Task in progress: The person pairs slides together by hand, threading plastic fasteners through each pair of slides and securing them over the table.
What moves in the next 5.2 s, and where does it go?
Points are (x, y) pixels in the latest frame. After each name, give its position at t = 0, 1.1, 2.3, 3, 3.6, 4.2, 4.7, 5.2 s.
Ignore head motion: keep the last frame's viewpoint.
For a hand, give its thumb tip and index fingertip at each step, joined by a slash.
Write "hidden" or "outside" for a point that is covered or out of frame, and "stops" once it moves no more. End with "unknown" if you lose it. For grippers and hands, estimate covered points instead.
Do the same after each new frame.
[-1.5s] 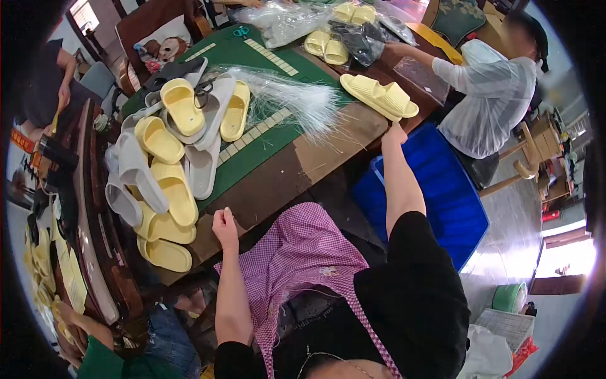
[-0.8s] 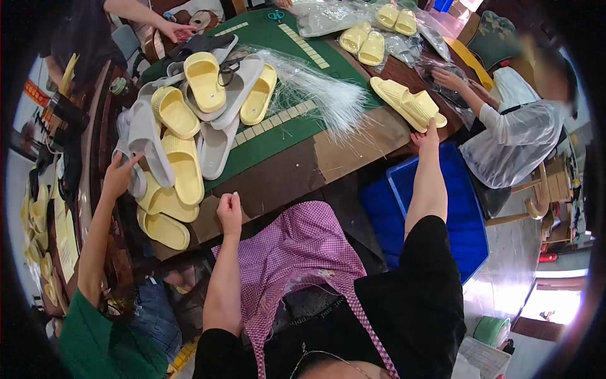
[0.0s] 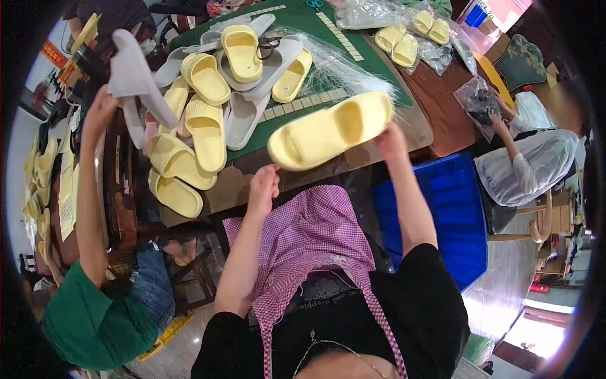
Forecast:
yellow ribbed slide (left foot): (311, 139) (260, 177) (270, 175) stops
yellow ribbed slide (right foot): (355, 120) (330, 155) (305, 165) stops
thin clear plastic fastener: hidden hidden hidden hidden hidden (282, 186) (281, 185) (278, 175)
left hand: (270, 167)/(276, 172) (232, 159)/(230, 167) (233, 170)/(233, 158) (281, 204)/(282, 197) (274, 177)/(275, 176) (274, 174)/(270, 172) (273, 175)/(274, 173) (271, 168)/(278, 173)
right hand: (384, 121)/(376, 117) (350, 120)/(345, 121) (353, 184)/(348, 178) (313, 197)/(312, 201) (307, 161)/(305, 164) (289, 192)/(290, 186) (288, 186)/(289, 185) (283, 181)/(285, 181)

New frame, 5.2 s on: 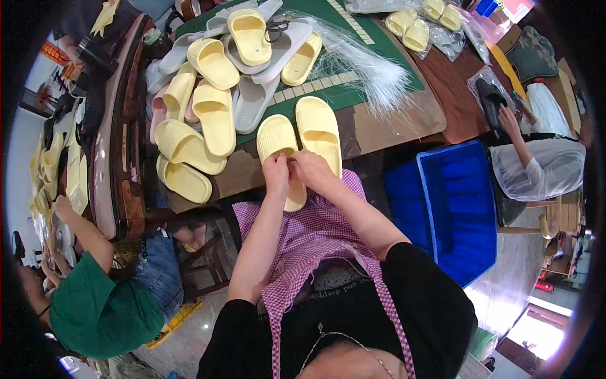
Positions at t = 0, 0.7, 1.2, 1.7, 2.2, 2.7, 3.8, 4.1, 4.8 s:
thin clear plastic fastener: (289, 158) hidden hidden hidden (284, 117) (290, 112) (295, 116) stops
left hand: (282, 151)/(289, 157) (286, 146)/(290, 148) (288, 147)/(285, 145) (291, 149)/(292, 149) (283, 155)/(285, 152) (292, 115)/(295, 111) (294, 115)/(294, 117) stops
right hand: (294, 165)/(296, 164) (320, 98)/(324, 97) (284, 120)/(284, 119) (272, 121)/(272, 120) (285, 100)/(287, 101) (293, 111)/(293, 109) (301, 116)/(302, 114) stops

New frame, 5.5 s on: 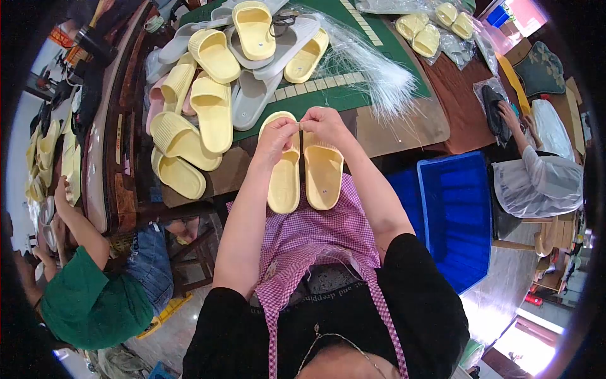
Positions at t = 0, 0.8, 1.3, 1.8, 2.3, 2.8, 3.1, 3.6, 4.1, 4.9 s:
yellow ribbed slide (left foot): (283, 166) (267, 174) (271, 170) (149, 108) (141, 137) (141, 137) (141, 137) (141, 137) (141, 137) hidden
yellow ribbed slide (right foot): (323, 163) (314, 161) (315, 161) (202, 89) (176, 118) (176, 118) (176, 118) (176, 118) (176, 118) hidden
black slide (left foot): hidden hidden hidden hidden (423, 89) (423, 89) (422, 87) (356, 79) (247, 173) (270, 147)
black slide (right foot): hidden hidden hidden hidden (450, 112) (446, 110) (446, 111) (407, 105) (325, 157) (315, 145)
left hand: (297, 125)/(296, 127) (280, 128)/(275, 115) (279, 200)/(271, 186) (162, 151)/(156, 139) (242, 197)/(234, 184) (253, 203)/(246, 187) (252, 202)/(245, 186) (265, 174)/(260, 160) (202, 181)/(209, 175) (269, 153)/(260, 135)
right hand: (304, 126)/(304, 124) (334, 147)/(339, 132) (330, 185)/(333, 175) (229, 122)/(238, 92) (383, 137)/(386, 133) (455, 122)/(460, 123) (455, 117)/(455, 122) (433, 125)/(429, 126) (366, 155)/(364, 158) (356, 97)/(356, 94)

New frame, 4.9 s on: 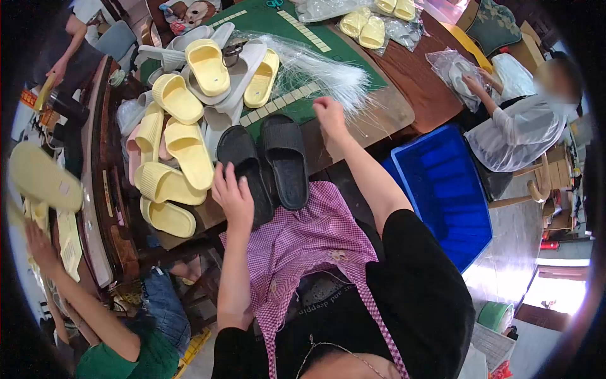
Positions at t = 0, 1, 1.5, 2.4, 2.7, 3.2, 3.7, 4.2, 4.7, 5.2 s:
thin clear plastic fastener: hidden hidden (266, 119) (270, 150) (283, 188) (294, 165) (291, 183) (272, 191) hidden hidden
left hand: (243, 179)/(231, 165) (278, 202)/(270, 189) (275, 202)/(269, 190) (252, 181)/(259, 177) (273, 195)/(276, 190) (274, 233)/(274, 232) (279, 230)/(280, 225) (268, 195)/(267, 192) (256, 172)/(255, 168) (258, 171)/(254, 163)
right hand: (313, 106)/(313, 103) (267, 90)/(268, 86) (271, 103)/(264, 106) (290, 249)/(289, 251) (287, 200)/(280, 202) (298, 199)/(301, 211) (299, 203)/(303, 214) (286, 173)/(294, 175) (295, 117)/(303, 123) (274, 108)/(277, 107)

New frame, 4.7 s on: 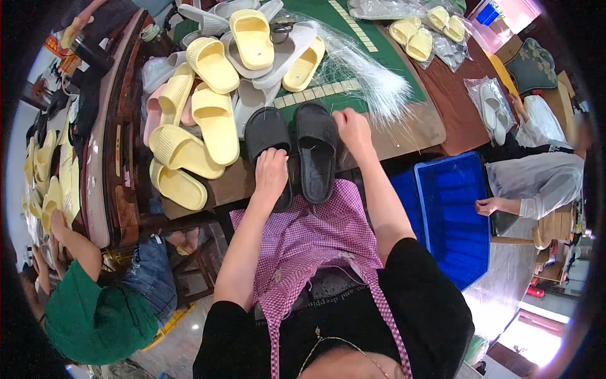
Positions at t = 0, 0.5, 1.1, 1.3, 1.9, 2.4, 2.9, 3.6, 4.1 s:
black slide (left foot): (269, 150) (268, 149) (268, 152) (269, 150) (284, 176) stops
thin clear plastic fastener: hidden hidden hidden hidden (278, 118) (286, 122) stops
left hand: (285, 158)/(284, 153) (286, 157)/(283, 148) (286, 157)/(282, 147) (285, 159)/(281, 149) (273, 114)/(276, 110) (282, 120)/(283, 117) (283, 122)/(283, 121) stops
right hand: (337, 112)/(342, 119) (315, 96)/(318, 96) (262, 115)/(264, 115) (270, 110)/(270, 112) (282, 125)/(281, 124) (292, 121)/(290, 119) (289, 125)/(291, 124) stops

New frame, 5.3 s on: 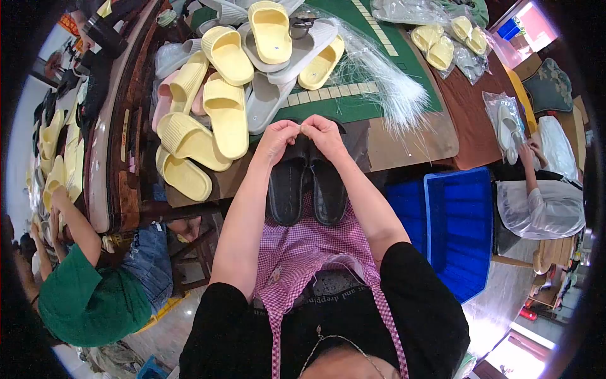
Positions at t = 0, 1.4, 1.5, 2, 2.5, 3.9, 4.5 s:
black slide (left foot): (287, 178) (233, 157) (196, 137) (158, 128) stops
black slide (right foot): (328, 180) (287, 141) (249, 111) (185, 112) stops
left hand: (298, 130)/(299, 130) (243, 208)/(235, 193) (212, 192)/(207, 177) (219, 181)/(211, 174) (275, 190)/(272, 177) (287, 182)/(287, 168) (301, 204)/(307, 197)
right hand: (303, 129)/(303, 131) (303, 185)/(307, 162) (271, 157)/(278, 124) (314, 156)/(313, 150) (338, 159)/(337, 153) (362, 208)/(362, 211) (347, 221)/(343, 222)

